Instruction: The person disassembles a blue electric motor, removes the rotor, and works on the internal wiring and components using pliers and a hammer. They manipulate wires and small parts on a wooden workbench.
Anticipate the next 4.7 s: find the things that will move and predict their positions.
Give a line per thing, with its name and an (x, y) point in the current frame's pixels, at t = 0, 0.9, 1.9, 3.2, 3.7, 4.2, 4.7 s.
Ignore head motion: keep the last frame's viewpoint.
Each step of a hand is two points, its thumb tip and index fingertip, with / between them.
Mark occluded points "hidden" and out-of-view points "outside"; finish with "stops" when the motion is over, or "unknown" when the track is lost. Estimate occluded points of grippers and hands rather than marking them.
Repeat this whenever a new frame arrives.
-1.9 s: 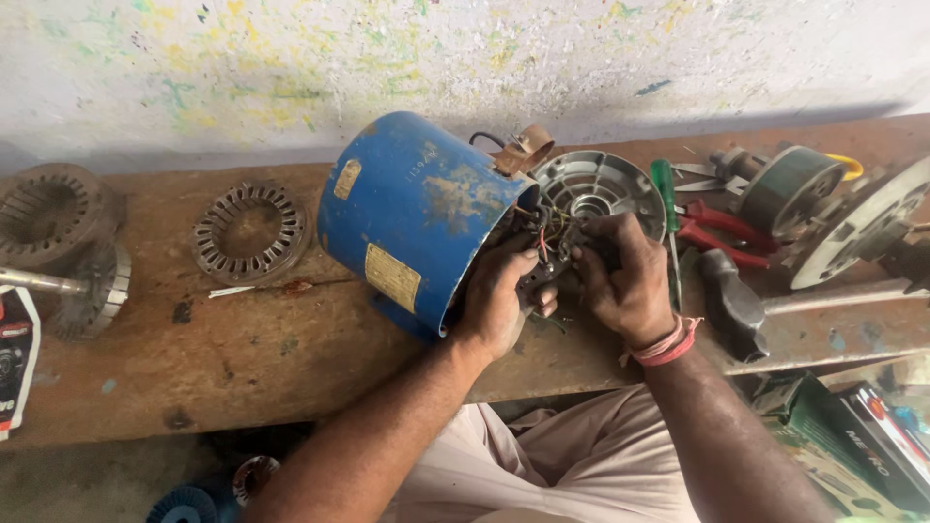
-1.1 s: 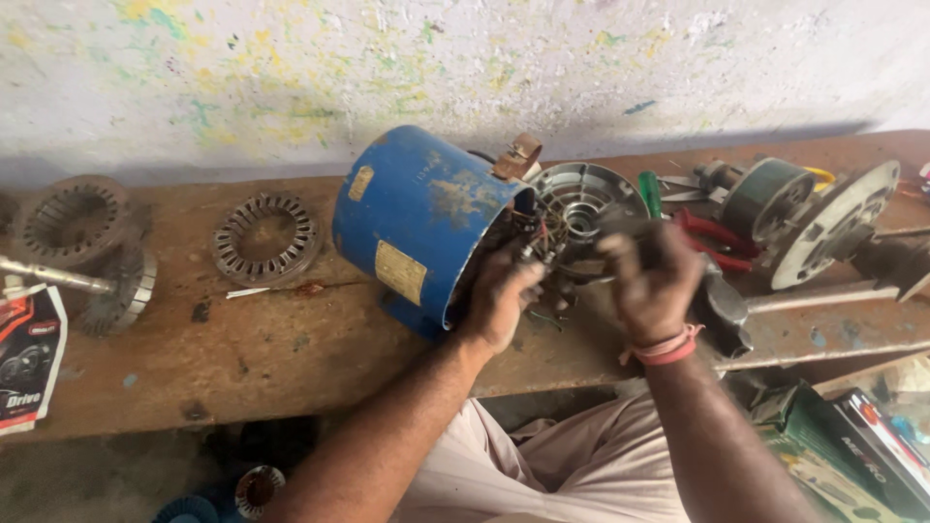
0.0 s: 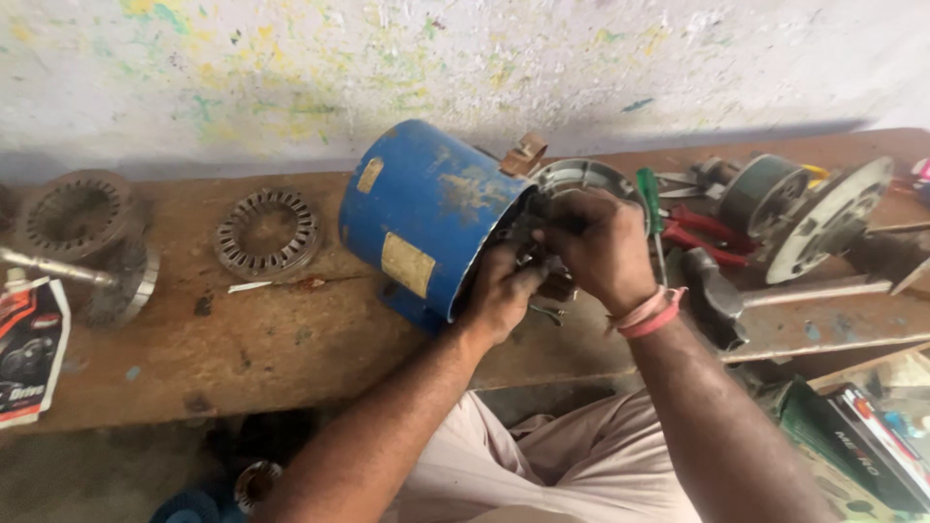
dark dirty rag: (559, 230) (612, 189) (607, 209) (670, 217) (591, 225) (577, 232) (652, 204)
dark terminal plate with colored wires: (535, 259) (547, 256) (549, 252) (544, 256) (542, 254) (540, 257) (550, 247)
left hand: (544, 266)/(559, 257) (543, 275)/(557, 243) (548, 269)/(564, 236) (552, 269)/(564, 243) (547, 274)/(566, 242) (550, 269)/(566, 237) (549, 258)/(569, 250)
right hand: (545, 232)/(556, 220) (602, 183)/(609, 188) (597, 191)/(602, 197) (696, 208)/(688, 210) (560, 237)/(578, 221) (557, 232)/(572, 226) (650, 191)/(651, 190)

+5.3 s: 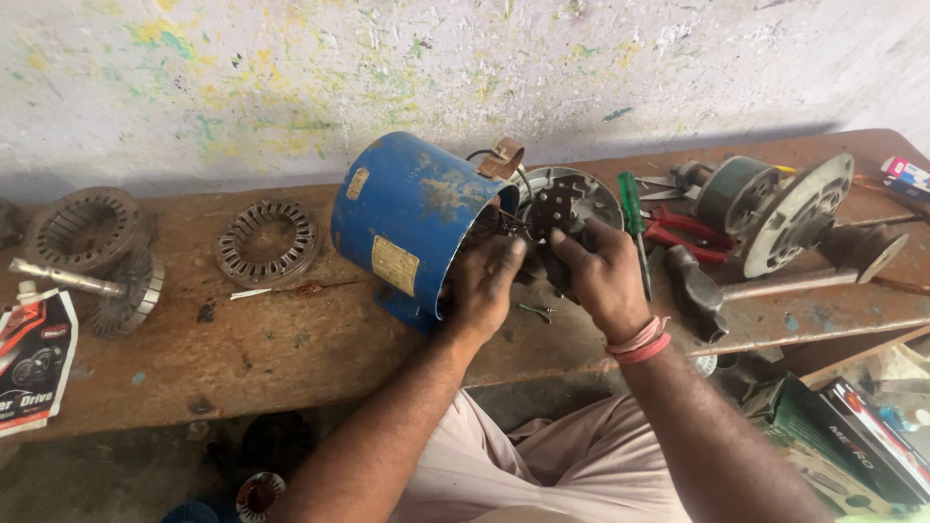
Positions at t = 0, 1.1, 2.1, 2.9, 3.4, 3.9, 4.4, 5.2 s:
dark dirty rag: (570, 261) (557, 292) (545, 244) (572, 219) (584, 218) (548, 239) (572, 221) (548, 236)
dark terminal plate with colored wires: (552, 212) (567, 237) (533, 240) (538, 245) (549, 250) (527, 239) (550, 248) (528, 239)
left hand: (515, 241)/(529, 251) (536, 236)/(536, 231) (538, 243)/(546, 233) (534, 244)/(542, 228) stops
right hand: (558, 236)/(556, 250) (571, 251)/(548, 267) (545, 259)/(542, 215) (562, 218)/(566, 206) (581, 213)/(585, 206) (541, 251)/(564, 206) (576, 205)/(584, 192) (545, 249)/(569, 206)

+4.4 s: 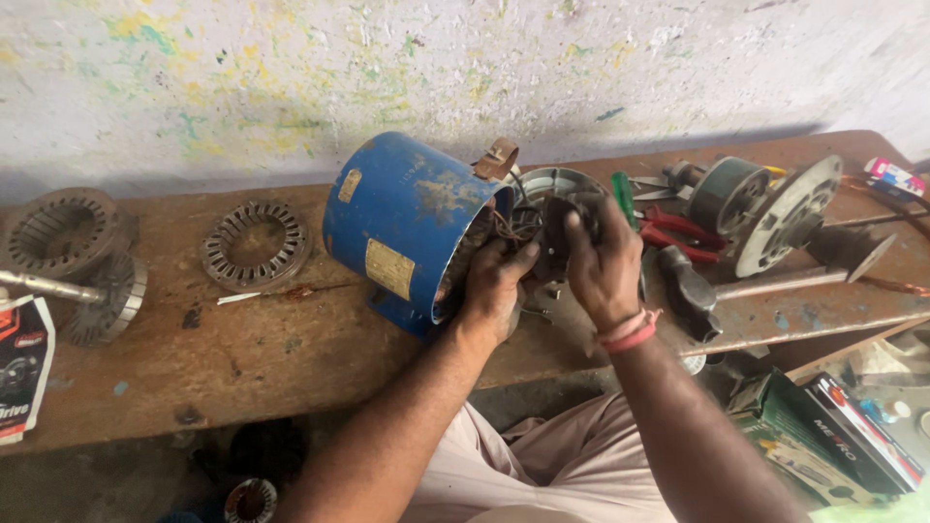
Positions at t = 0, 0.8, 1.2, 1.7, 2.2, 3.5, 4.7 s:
dark dirty rag: (571, 222) (547, 238) (603, 206) (559, 243) (557, 244) (589, 219) (659, 241)
dark terminal plate with colored wires: (548, 250) (526, 240) (552, 247) (532, 250) (531, 242) (544, 250) (559, 246)
right hand: (575, 207)/(583, 193) (544, 251)/(569, 207) (603, 192)/(603, 196) (557, 244)/(572, 219) (550, 264)/(576, 224) (583, 205)/(585, 205) (685, 214)/(647, 223)

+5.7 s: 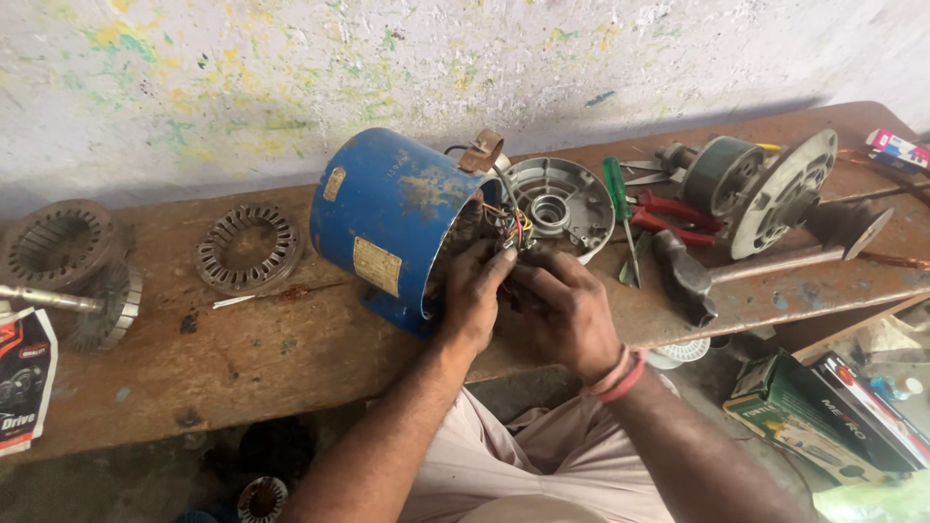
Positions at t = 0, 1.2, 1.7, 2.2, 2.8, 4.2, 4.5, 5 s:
dark dirty rag: (529, 280) (536, 243) (539, 256) (534, 251) (619, 222) (510, 280) (500, 295) (546, 282)
left hand: (507, 252)/(518, 255) (510, 267)/(526, 253) (507, 269)/(523, 254) (507, 265)/(523, 250) (508, 266)/(521, 249) (483, 245)/(514, 234) (474, 237)/(522, 239) (485, 238)/(506, 233)
right hand: (528, 298)/(514, 270) (526, 256)/(537, 243) (523, 250)/(535, 242) (524, 253)/(536, 239) (610, 229)/(620, 217) (497, 293)/(508, 252) (491, 323)/(483, 288) (536, 301)/(543, 284)

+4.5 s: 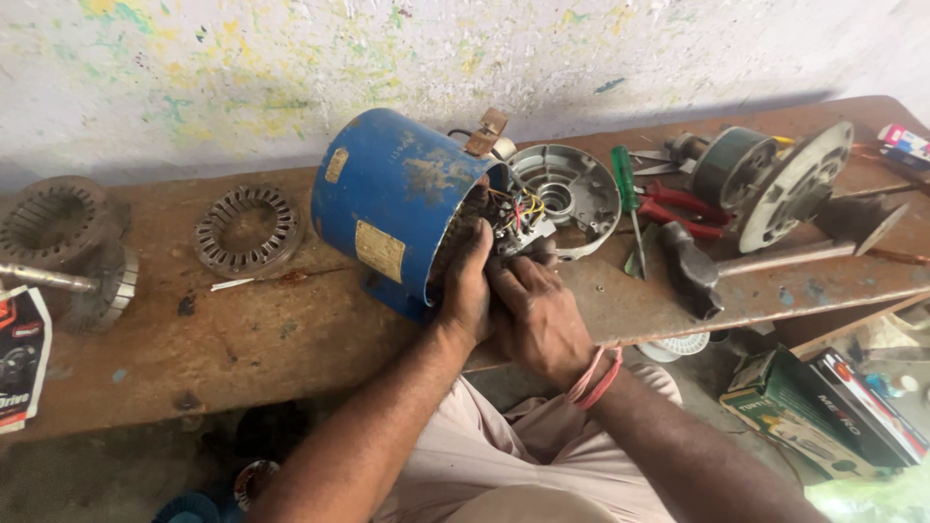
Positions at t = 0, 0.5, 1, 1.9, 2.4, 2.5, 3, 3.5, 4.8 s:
blue motor housing: (404, 208) (404, 208) (404, 208) (404, 208) (404, 208) (404, 208) (404, 208) (404, 208) (384, 182)
dark dirty rag: (506, 279) (553, 266) (519, 305) (547, 270) (518, 273) (523, 281) (687, 157) (661, 207) (666, 218)
dark terminal plate with colored wires: (525, 235) (520, 236) (526, 240) (515, 239) (528, 229) (529, 229) (522, 233) (518, 227) (487, 246)
left hand: (481, 219)/(529, 222) (491, 221)/(513, 216) (489, 226)/(526, 222) (490, 222)/(518, 220) (499, 221)/(523, 210) (495, 223)/(523, 211) (512, 230)/(539, 234) (470, 305)/(391, 250) (504, 259)/(477, 211)
right hand: (496, 307)/(489, 271) (543, 285)/(550, 268) (526, 337)/(506, 312) (554, 269)/(540, 251) (509, 286)/(517, 266) (517, 306)/(507, 278) (673, 203)/(712, 154) (652, 236)/(670, 220) (620, 251)/(625, 239)

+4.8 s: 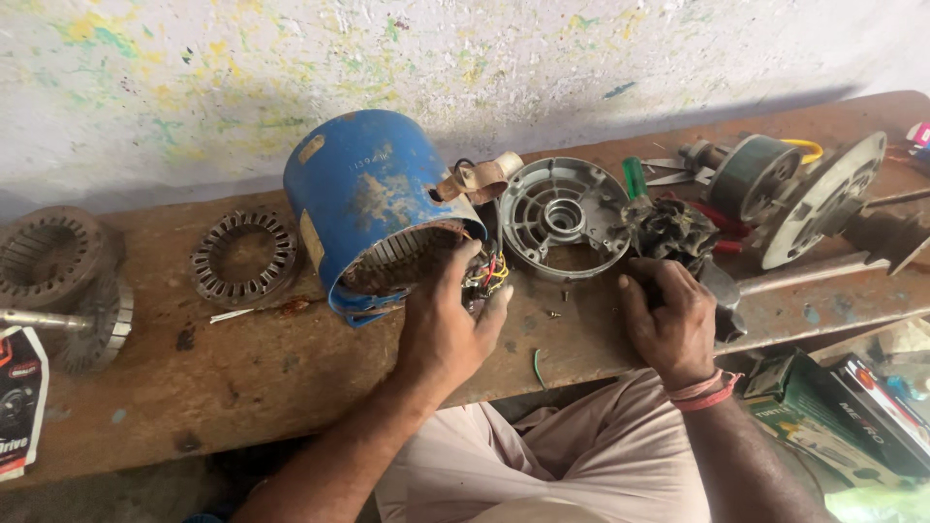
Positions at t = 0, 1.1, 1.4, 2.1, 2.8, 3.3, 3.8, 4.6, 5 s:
dark dirty rag: (670, 232) (670, 232) (670, 232) (670, 232) (670, 232) (670, 232) (666, 238) (661, 240) (627, 235)
dark terminal plate with colored wires: (487, 280) (486, 286) (485, 287) (469, 295) (464, 301) hidden hidden (448, 282) (448, 282)
white cylindrical capacitor with black cable: (498, 170) (500, 168) (488, 170) (475, 183) (563, 282) (544, 248) (557, 248) (573, 254) (575, 257)
left hand: (505, 291)/(475, 241) (488, 304)/(474, 262) (487, 303)/(471, 263) (477, 307)/(472, 275) (472, 312)/(453, 269) (546, 256)/(550, 250) (535, 273)/(530, 233) (561, 266)/(563, 209) (574, 253)/(555, 190)
right hand: (628, 277)/(633, 264) (503, 228)/(503, 178) (555, 229)/(555, 186) (528, 220)/(524, 174) (577, 200)/(581, 180) (546, 332)/(536, 321) (627, 282)/(624, 250) (615, 289)/(611, 238) (608, 254)/(595, 206)

